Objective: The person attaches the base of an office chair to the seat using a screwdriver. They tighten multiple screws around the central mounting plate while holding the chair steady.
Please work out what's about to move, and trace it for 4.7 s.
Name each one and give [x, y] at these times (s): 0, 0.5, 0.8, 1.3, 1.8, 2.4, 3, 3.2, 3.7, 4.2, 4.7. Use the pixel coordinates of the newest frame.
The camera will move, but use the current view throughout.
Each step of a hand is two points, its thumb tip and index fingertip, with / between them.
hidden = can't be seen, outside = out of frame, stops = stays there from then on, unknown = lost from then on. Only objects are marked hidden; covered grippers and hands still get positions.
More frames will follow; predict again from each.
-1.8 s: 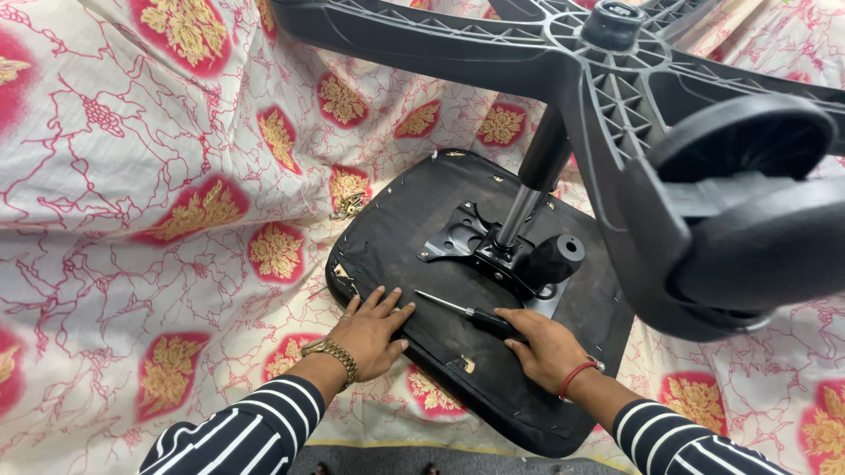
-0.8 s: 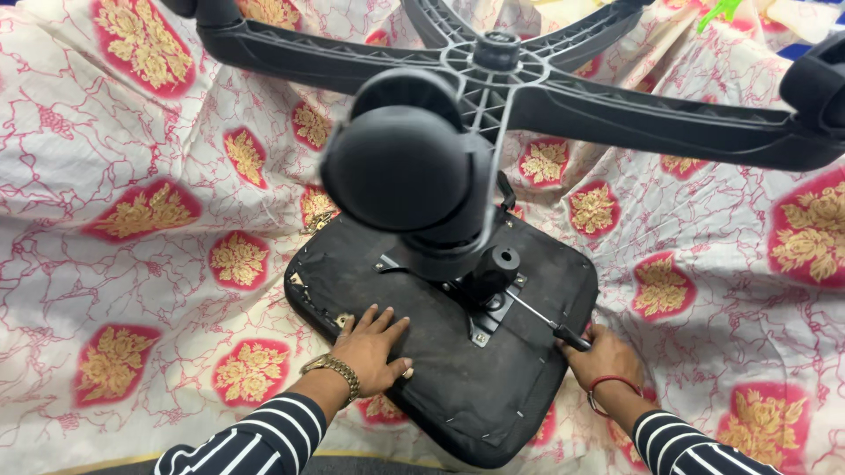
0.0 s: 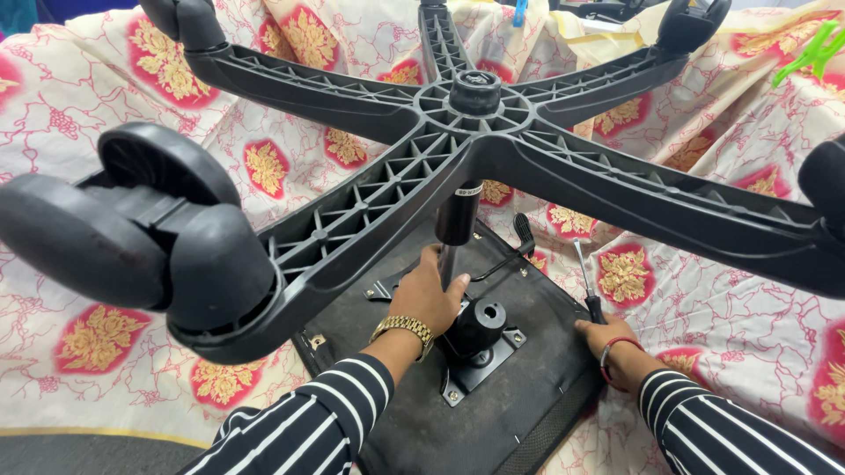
black office chair with wheeled base: [452, 248] [441, 249] [430, 248] [450, 241] [439, 245] [438, 238] [445, 225] [438, 229] [434, 242] [440, 249] [433, 251]
black-handled screwdriver: [591, 298] [586, 295] [563, 279] [476, 327] [314, 349] [314, 405] [264, 433] [249, 447] [267, 457] [268, 447] [247, 417]
left hand: [462, 281]/[435, 251] [455, 257]/[441, 247] [450, 252]/[435, 243] [494, 327]/[465, 335] [324, 335]/[332, 361] [344, 360]/[338, 382] [284, 355]/[292, 404] [239, 377]/[269, 417] [277, 403]/[277, 425] [290, 404]/[287, 399] [254, 373]/[281, 412]
right hand: [577, 321]/[580, 320] [576, 317]/[591, 331] [558, 304]/[564, 306] [471, 361]/[479, 351] [471, 248]/[477, 239] [419, 252]/[428, 239] [429, 233]/[455, 213] [427, 234]/[456, 210] [416, 247]/[444, 226] [421, 249]/[451, 238] [420, 248]/[454, 251]

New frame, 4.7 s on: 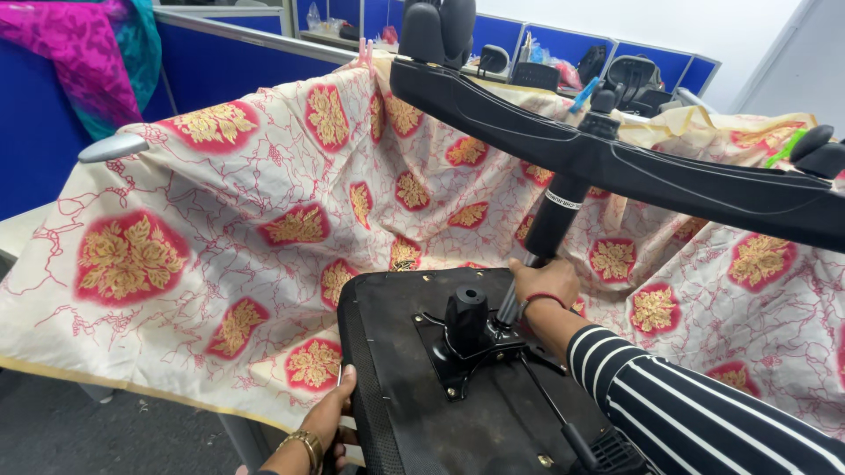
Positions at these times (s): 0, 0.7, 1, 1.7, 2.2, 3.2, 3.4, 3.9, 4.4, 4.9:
black office chair with wheeled base: [532, 261] [533, 267] [531, 267] [529, 284] [527, 285] [520, 311] [521, 307] [527, 289] [525, 280] [525, 280]
black-handled screwdriver: [338, 416] [344, 394] [327, 394] [338, 428] [349, 408] [425, 441] [436, 444] [439, 431] [463, 368] [517, 378]
left hand: [352, 370]/[364, 416] [373, 399]/[365, 409] [360, 383]/[342, 382] [366, 417]/[355, 383] [375, 424]/[357, 381] [436, 413]/[433, 423] [448, 412]/[453, 433] [446, 398]/[456, 417] [450, 355]/[467, 378] [465, 456]/[475, 399]
right hand: [514, 261]/[539, 267] [517, 269]/[539, 263] [512, 269]/[538, 260] [513, 280]/[541, 270] [511, 280]/[538, 272] [503, 433]/[511, 413] [509, 449]/[511, 436] [520, 448]/[520, 450] [490, 383]/[503, 375] [529, 372]/[523, 349]

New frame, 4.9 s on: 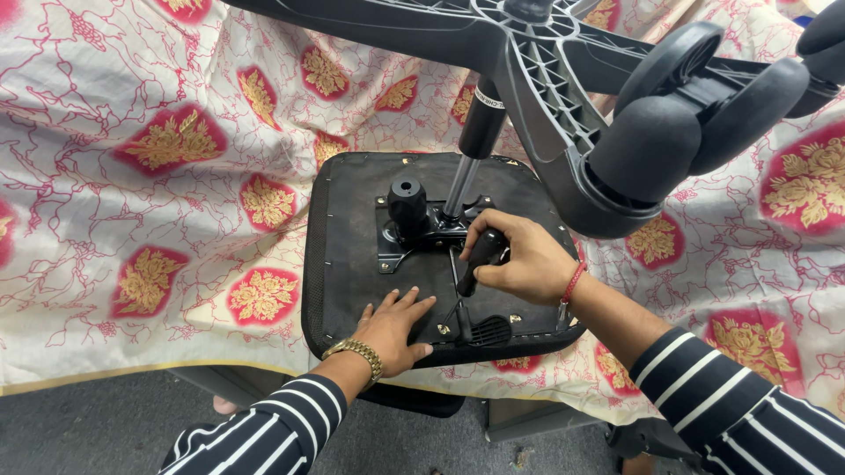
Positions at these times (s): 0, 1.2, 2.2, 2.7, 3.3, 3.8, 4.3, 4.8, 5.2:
black-handled screwdriver: [469, 281] [477, 296] [463, 290] stops
left hand: [427, 353]/[432, 299] [420, 351]/[438, 316] stops
right hand: [481, 273]/[473, 249] [477, 282]/[476, 267] [446, 267]/[471, 261] [448, 292]/[450, 267] [465, 276]/[455, 258] [459, 272]/[460, 253] [458, 267]/[467, 255] [459, 278]/[465, 256] [459, 269]/[461, 250]

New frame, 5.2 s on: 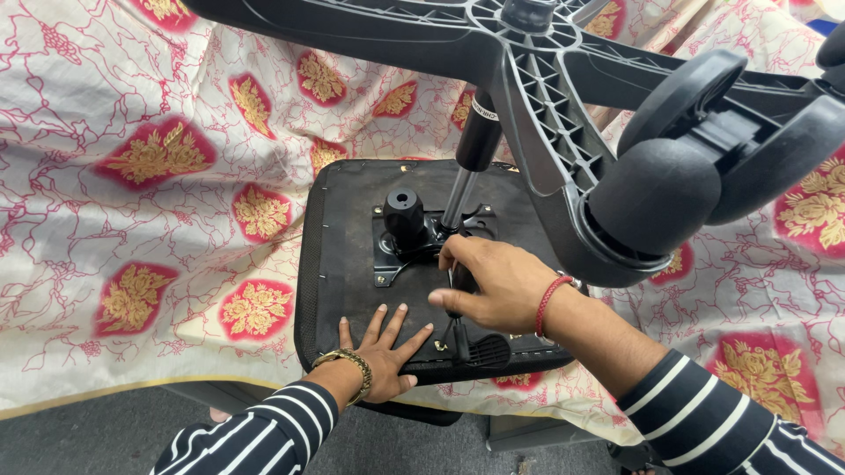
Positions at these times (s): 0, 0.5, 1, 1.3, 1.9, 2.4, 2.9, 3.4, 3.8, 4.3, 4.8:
black-handled screwdriver: [456, 310] [460, 312] [456, 310] [459, 312] [456, 321] [504, 272] [525, 292] [520, 293] stops
left hand: [417, 383]/[431, 329] [416, 383]/[430, 328] [416, 383]/[430, 329] [418, 383]/[430, 329] [416, 382]/[429, 330] [417, 388]/[435, 340] [408, 391]/[430, 343] [402, 406]/[428, 357] [406, 397]/[429, 349] [411, 405]/[427, 326] [413, 398]/[431, 354]
right hand: [450, 291]/[453, 270] [463, 302]/[453, 275] [451, 285]/[451, 270] [449, 291]/[456, 280] [466, 307]/[460, 293] [550, 267]/[542, 271] [529, 319]/[542, 297] [515, 330]/[528, 290] stops

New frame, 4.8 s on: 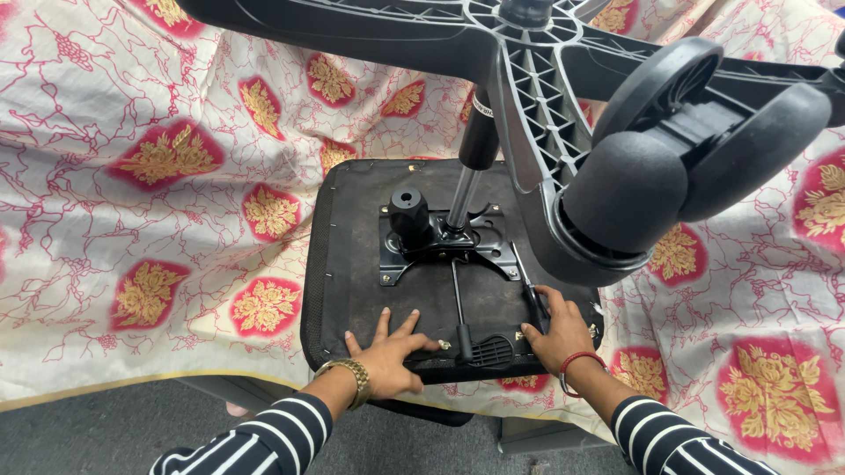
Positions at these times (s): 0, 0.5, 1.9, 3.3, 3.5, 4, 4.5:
left hand: [421, 396]/[439, 353] [440, 347]/[447, 342] [449, 355]/[436, 347] [457, 349]/[446, 341] [450, 354]/[447, 337] [450, 359]/[439, 337] [453, 347]/[437, 356]

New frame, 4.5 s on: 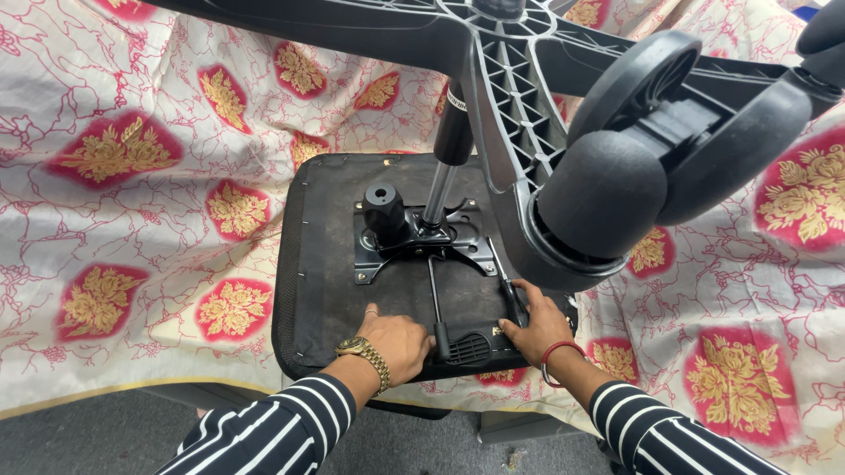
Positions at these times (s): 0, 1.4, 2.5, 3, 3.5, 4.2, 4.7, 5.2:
black-handled screwdriver: [507, 285] [509, 286] [508, 287] [510, 286] [508, 286] [509, 297] stops
small metal screw: hidden [423, 341] hidden hidden [361, 308] hidden hidden hidden
left hand: [429, 343]/[413, 353] [422, 348]/[423, 340] [432, 343]/[415, 349] [432, 328]/[414, 338] [363, 308]/[361, 300] [285, 218]/[291, 220] [312, 273]/[302, 241] [345, 320]/[340, 275]
right hand: [501, 324]/[514, 282] [502, 323]/[516, 281] [501, 325]/[517, 302] [504, 325]/[519, 308] [503, 326]/[517, 285] [506, 335]/[523, 306] [507, 338]/[525, 312] [508, 331]/[520, 304]

